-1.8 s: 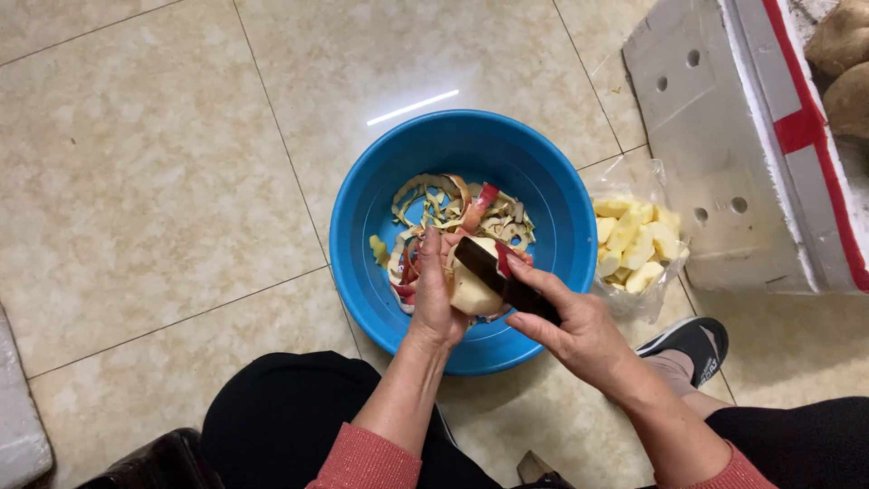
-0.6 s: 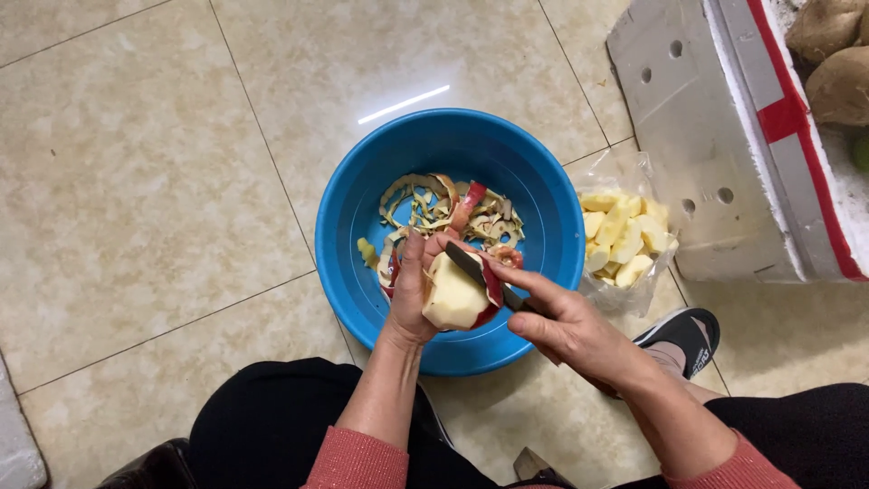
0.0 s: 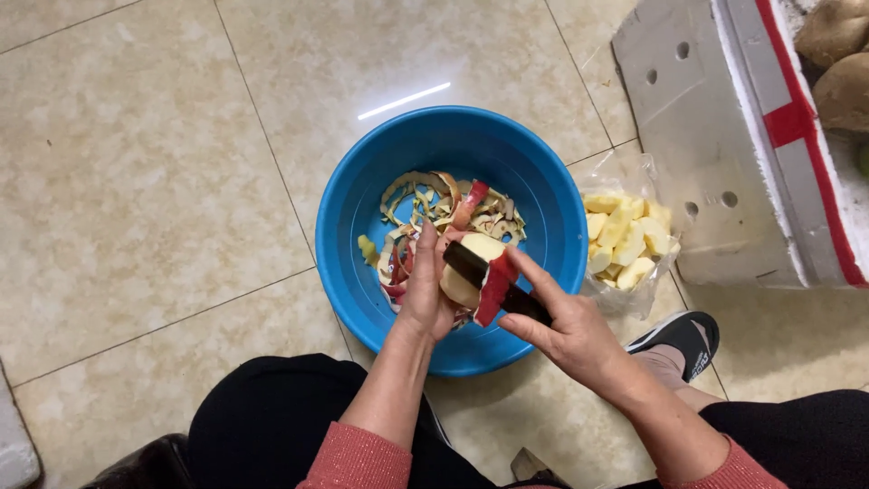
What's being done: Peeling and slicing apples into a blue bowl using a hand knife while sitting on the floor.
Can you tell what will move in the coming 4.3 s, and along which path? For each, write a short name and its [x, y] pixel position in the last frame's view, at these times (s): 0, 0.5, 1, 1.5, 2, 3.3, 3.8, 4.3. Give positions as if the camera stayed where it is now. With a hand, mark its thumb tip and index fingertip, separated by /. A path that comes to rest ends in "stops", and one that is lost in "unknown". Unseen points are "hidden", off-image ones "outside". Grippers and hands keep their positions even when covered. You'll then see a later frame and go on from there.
wooden-handled knife: [520, 302] [521, 294] [524, 293] [538, 303] [521, 310] [480, 280] [557, 280] [532, 301]
apple: [472, 270] [467, 273] [466, 279] [473, 276] [456, 253] [457, 247] [459, 247] [451, 240]
left hand: [419, 219]/[474, 233] [417, 224]/[465, 230] [415, 227]/[471, 234] [447, 226]/[464, 209] [425, 224]/[450, 221] [423, 220]/[431, 229] [433, 219]/[446, 220] [420, 232]/[425, 219]
right hand: [496, 323]/[502, 249] [507, 309]/[504, 246] [520, 299]/[507, 251] [543, 270]/[516, 276] [504, 303]/[500, 248] [471, 286]/[468, 242] [546, 256]/[538, 217] [531, 280]/[506, 236]

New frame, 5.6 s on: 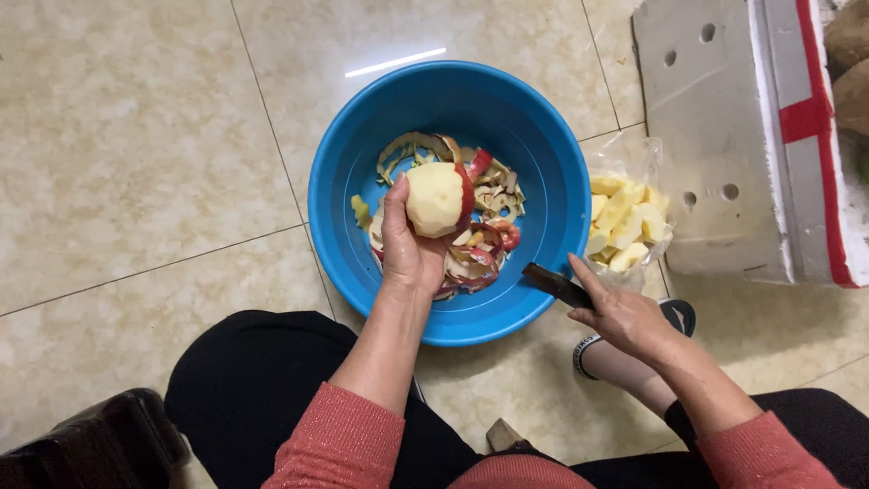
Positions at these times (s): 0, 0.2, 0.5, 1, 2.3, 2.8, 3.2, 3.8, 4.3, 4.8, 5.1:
wooden-handled knife: [577, 296] [603, 313] [649, 294] [555, 274] [568, 242] [556, 261] [559, 242] [566, 246] [557, 257] [568, 249] [571, 258]
apple: [437, 198] [437, 197] [456, 192] [464, 208] [519, 235] [505, 222] [508, 227] [513, 221] [506, 220] [505, 232] [506, 231]
left hand: [399, 170]/[420, 174] [400, 173]/[416, 169] [429, 184]/[429, 157] [437, 185]/[445, 168] [510, 259]/[500, 185] [509, 249]/[494, 177] [509, 252]/[492, 183] [510, 246]/[499, 166] [505, 245]/[492, 171] [508, 263]/[496, 182] [509, 275]/[498, 185]
right hand: [574, 315]/[574, 259] [603, 334]/[596, 273] [650, 321]/[647, 239] [537, 269]/[540, 186] [566, 264]/[557, 212] [533, 291]/[539, 209] [546, 271]/[539, 219] [541, 276]/[545, 213] [538, 281]/[544, 214] [556, 270]/[552, 207] [564, 276]/[556, 209]

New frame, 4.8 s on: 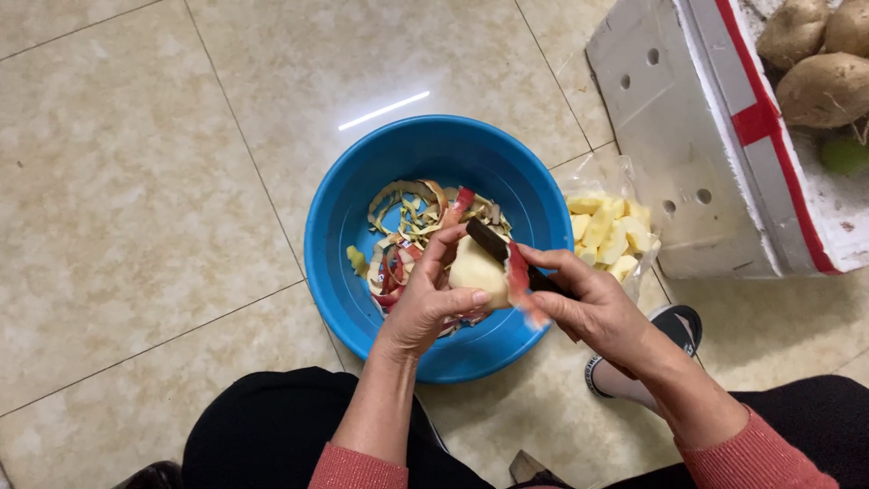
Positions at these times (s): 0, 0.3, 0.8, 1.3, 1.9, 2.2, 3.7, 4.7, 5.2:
wooden-handled knife: [538, 281] [542, 289] [542, 293] [544, 294] [539, 279] [536, 272] [497, 276] [508, 296] [497, 277]
apple: [481, 272] [480, 271] [487, 264] [481, 258] [479, 255] [476, 256] [438, 243] [446, 244] [446, 250]
left hand: [486, 300]/[468, 226] [486, 312]/[469, 229] [489, 302]/[477, 229] [491, 305]/[467, 222] [489, 309]/[454, 219] [482, 308]/[449, 218] [430, 250]/[416, 233] [425, 239]/[432, 226] [433, 251]/[427, 228]
right hand: [530, 302]/[519, 245] [538, 307]/[524, 245] [524, 327]/[525, 243] [530, 315]/[523, 238] [530, 293]/[522, 230] [535, 276]/[516, 231] [477, 298]/[480, 225] [491, 319]/[496, 245] [476, 292]/[484, 223]

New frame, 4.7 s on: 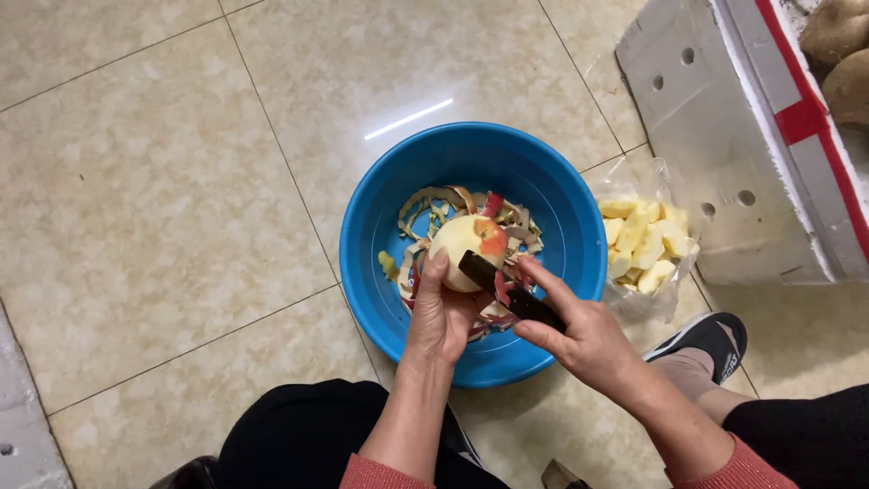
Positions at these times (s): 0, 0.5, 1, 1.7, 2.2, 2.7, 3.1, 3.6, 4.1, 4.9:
wooden-handled knife: [530, 307] [518, 287] [525, 281] [515, 309] [504, 291] [538, 298] [537, 296] [572, 326] [523, 305] [536, 274]
apple: [467, 253] [467, 260] [477, 272] [451, 261] [456, 268] [447, 267] [448, 269] [464, 258] stops
left hand: [446, 249]/[455, 235] [454, 261]/[449, 237] [468, 272]/[459, 239] [413, 248]/[444, 244] [416, 250]/[460, 247] [403, 251]/[459, 253] [403, 252]/[455, 250] [432, 260]/[451, 237] [427, 257]/[452, 230] [438, 258]/[439, 236]
right hand: [512, 330]/[518, 255] [495, 303]/[505, 232] [512, 259]/[502, 238] [496, 332]/[502, 264] [481, 308]/[493, 246] [522, 292]/[526, 237] [538, 286]/[510, 243] [555, 300]/[561, 261] [525, 302]/[510, 243] [528, 269]/[540, 199]

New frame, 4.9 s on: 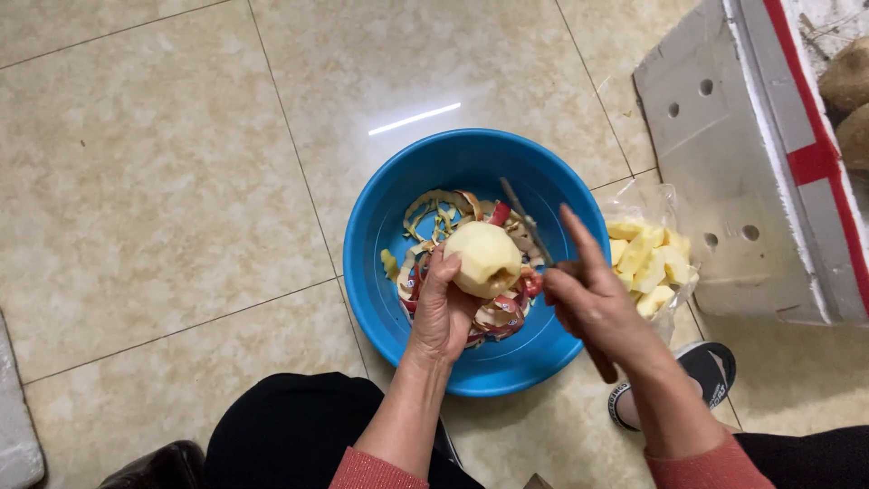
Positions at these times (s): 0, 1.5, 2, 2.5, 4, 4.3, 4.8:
wooden-handled knife: [557, 278] [590, 302] [560, 315] [529, 309] [514, 311] stops
left hand: [459, 254]/[459, 232] [523, 278]/[443, 220] [465, 250]/[475, 218] [456, 241]/[477, 219] [505, 269]/[466, 232] [504, 264]/[468, 233] [514, 269]/[469, 228]
right hand: [549, 272]/[567, 205] [587, 275]/[583, 248] [571, 306]/[548, 244] [527, 299]/[532, 241] [510, 294]/[519, 248] [509, 292]/[521, 244] [512, 286]/[522, 241]

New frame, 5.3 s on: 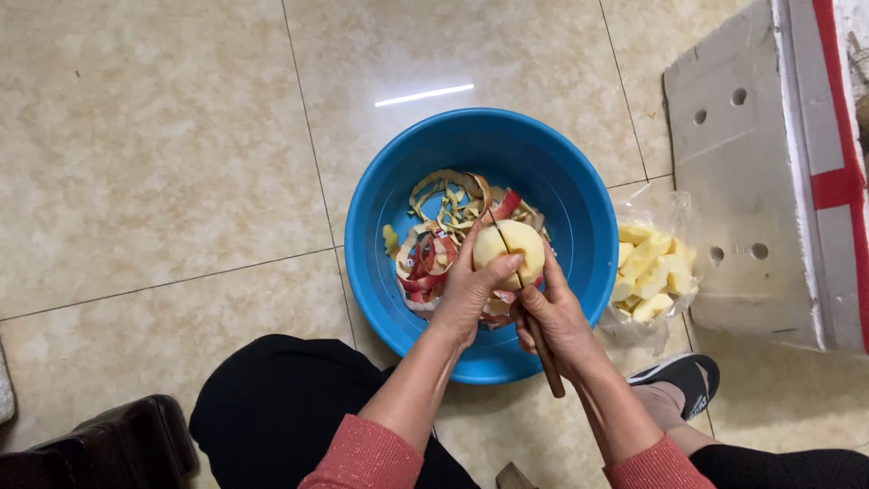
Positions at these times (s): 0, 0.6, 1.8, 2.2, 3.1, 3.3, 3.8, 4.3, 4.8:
wooden-handled knife: [527, 302] [571, 301] [541, 302] [542, 302] [537, 303] [543, 308] [522, 284] [507, 292] [505, 295]
apple: [508, 254] [499, 259] [513, 246] [514, 247] [507, 253] [491, 265] [470, 249] [481, 248] [483, 248]
left hand: [529, 259]/[482, 218] [508, 265]/[495, 225] [519, 268]/[470, 197] [503, 263]/[454, 201] [504, 255]/[495, 242] [477, 260]/[487, 235] [442, 222]/[456, 222] [439, 216]/[471, 222] [495, 245]/[464, 216]
right hand: [532, 287]/[546, 241] [602, 274]/[569, 312] [542, 295]/[544, 239] [546, 292]/[547, 236] [541, 298]/[550, 233] [564, 289]/[536, 236] [523, 258]/[520, 235] [504, 278]/[511, 226] [499, 279]/[513, 229]

